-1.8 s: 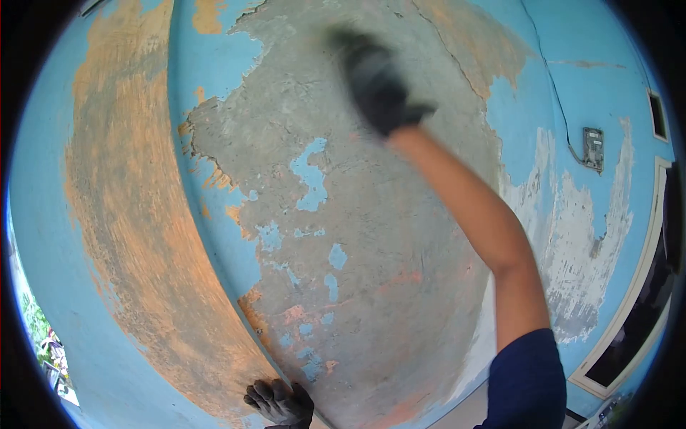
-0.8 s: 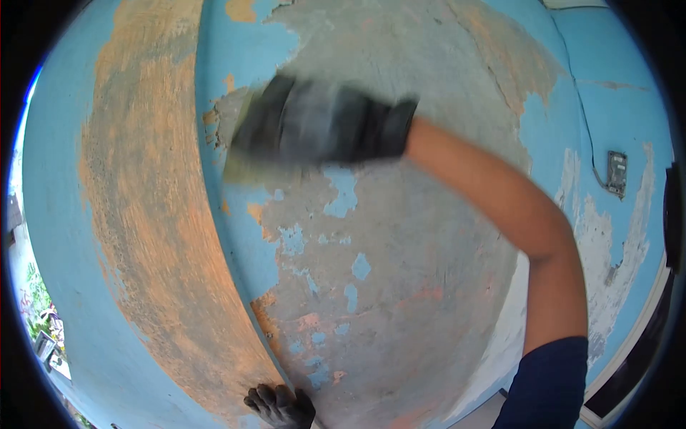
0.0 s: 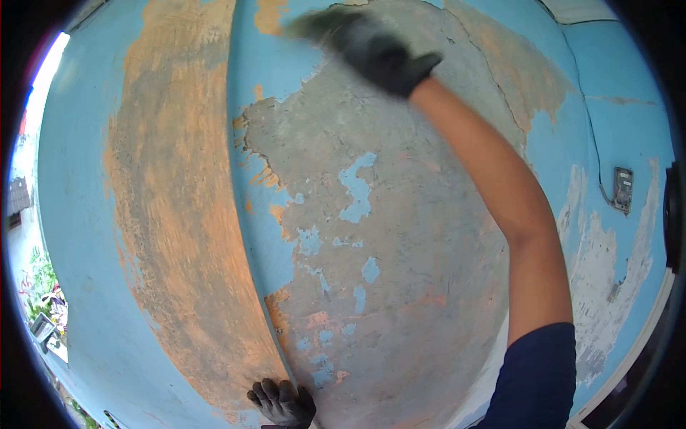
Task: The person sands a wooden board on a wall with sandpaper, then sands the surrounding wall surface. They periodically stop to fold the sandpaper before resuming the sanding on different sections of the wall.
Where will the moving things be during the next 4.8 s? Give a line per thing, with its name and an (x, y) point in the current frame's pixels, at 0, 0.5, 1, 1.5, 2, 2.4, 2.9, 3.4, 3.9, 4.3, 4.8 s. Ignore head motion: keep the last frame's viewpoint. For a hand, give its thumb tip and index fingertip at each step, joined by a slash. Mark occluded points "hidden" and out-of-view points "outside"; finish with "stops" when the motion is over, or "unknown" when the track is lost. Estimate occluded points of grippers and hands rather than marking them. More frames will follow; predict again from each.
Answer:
dark folded sandpaper sheet: (322, 27) (411, 9) (374, 391) outside (274, 298) (343, 253) (339, 205) (312, 118) (362, 204) (310, 146) (308, 152)
left hand: (299, 387)/(288, 381) (299, 390)/(284, 384) (314, 407)/(284, 388) outside (282, 319)/(274, 280) (356, 255)/(363, 225) (354, 214)/(361, 177) (351, 143)/(349, 115) (379, 209)/(380, 178) (340, 155)/(333, 108) (334, 166)/(336, 116)
right hand: (353, 33)/(356, 18) (383, 10)/outside (374, 402)/(363, 387) outside (431, 376)/(429, 355) (399, 376)/(431, 341) (403, 382)/(430, 344) stops

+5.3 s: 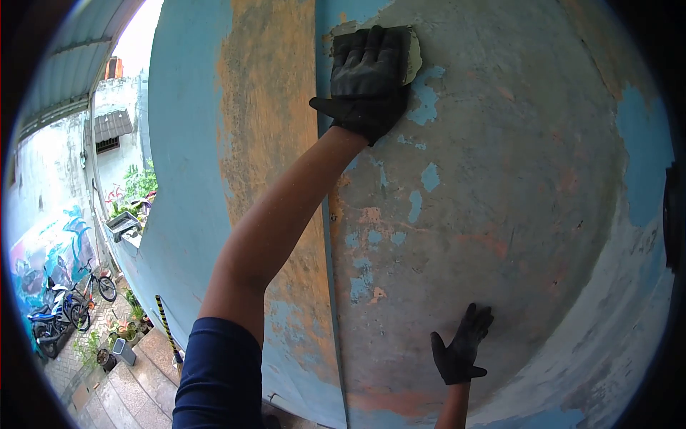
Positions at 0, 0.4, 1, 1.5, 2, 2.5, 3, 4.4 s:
dark folded sandpaper sheet: (376, 56) (384, 76) (369, 15) (412, 32) (443, 31) (457, 40) (482, 36) (570, 85)
left hand: (404, 76)/(398, 34) (412, 91)/(404, 51) (407, 34)/(397, 6) (447, 56)/(441, 25) (473, 46)/(467, 16) (484, 42)/(478, 14) (511, 41)/(502, 14) (580, 81)/(577, 68)

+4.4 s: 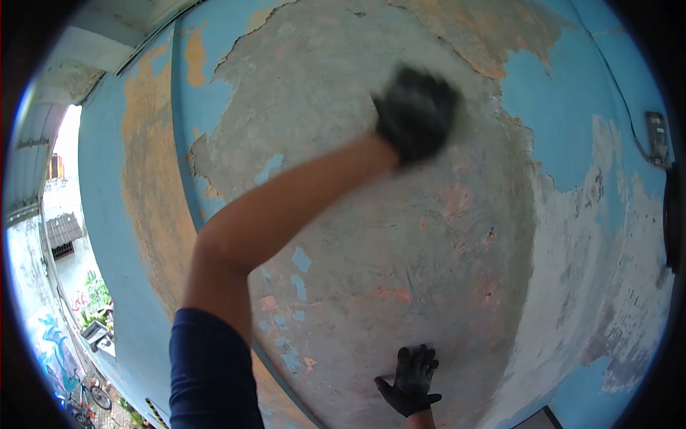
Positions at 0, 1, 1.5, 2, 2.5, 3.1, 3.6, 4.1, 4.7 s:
dark folded sandpaper sheet: (426, 99) (481, 120) (454, 279) (426, 404) (428, 397) (429, 411) outside (425, 405) (392, 198)
left hand: (436, 89)/(429, 75) (486, 124)/(483, 116) (456, 299)/(473, 290) (432, 420)/(447, 398) (386, 396)/(395, 392) (398, 414)/(398, 402) (387, 411)/(394, 406) (354, 409)/(358, 403) (297, 392)/(300, 389)
right hand: (380, 380)/(404, 350) (383, 379)/(399, 351) (381, 380)/(402, 348) (439, 402)/(439, 382) (449, 400)/(453, 375) (429, 425)/(439, 405) outside/(422, 425) (438, 411)/(442, 397) (352, 265)/(345, 244)

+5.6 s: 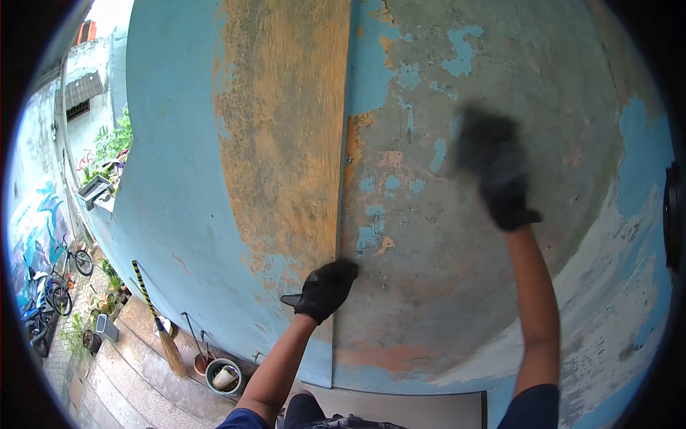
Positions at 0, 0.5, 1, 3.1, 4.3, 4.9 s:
dark folded sandpaper sheet: (486, 139) (444, 168) (517, 131) outside outside (430, 3)
left hand: (351, 275)/(352, 271) (351, 278)/(352, 273) (348, 278)/(353, 275) (348, 285)/(352, 281) stops
right hand: (454, 186)/(444, 164) (452, 180)/(448, 155) (503, 168)/(499, 140) (429, 9)/outside outside outside

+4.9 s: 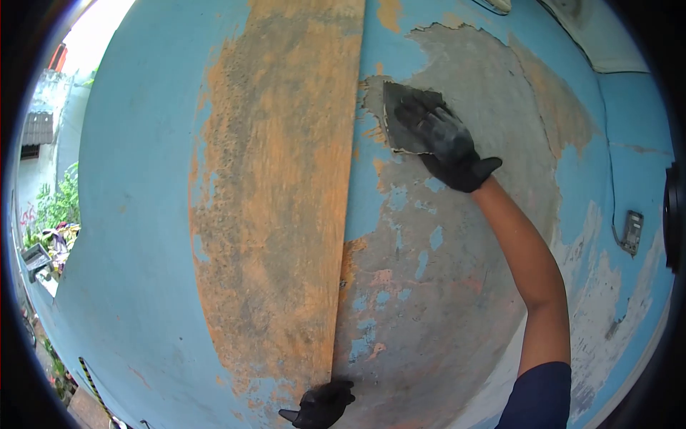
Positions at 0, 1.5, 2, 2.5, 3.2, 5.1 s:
dark folded sandpaper sheet: (413, 118) (494, 104) (502, 99) (466, 89) (416, 88) (476, 115)
right hand: (431, 115)/(421, 89) (476, 108)/(489, 87) (498, 106)/(494, 86) (478, 109)/(468, 92) (443, 77)/(433, 60) (501, 119)/(493, 104)

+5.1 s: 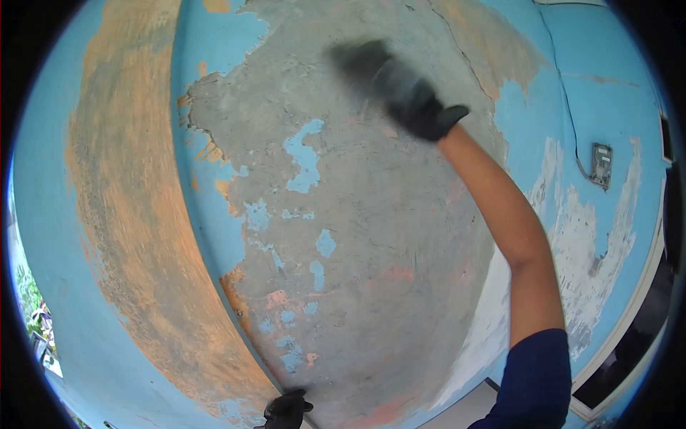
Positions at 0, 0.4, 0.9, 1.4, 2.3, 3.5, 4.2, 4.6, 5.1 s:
dark folded sandpaper sheet: (362, 71) (422, 79) (439, 154) (470, 161) (419, 235) (480, 201) (447, 280) (469, 213) (469, 173)
left hand: (306, 405)/(307, 397) (309, 403)/(308, 394) (311, 403)/(307, 393) (305, 397)/(303, 391) (288, 393)/(289, 388) (287, 396)/(289, 389) (294, 398)/(295, 391) stops
right hand: (398, 67)/(385, 50) (426, 95)/(420, 71) (457, 158)/(455, 140) (471, 179)/(468, 165) (446, 213)/(439, 200) (467, 231)/(463, 214) (444, 287)/(440, 270) (475, 219)/(475, 204) (482, 185)/(478, 170)

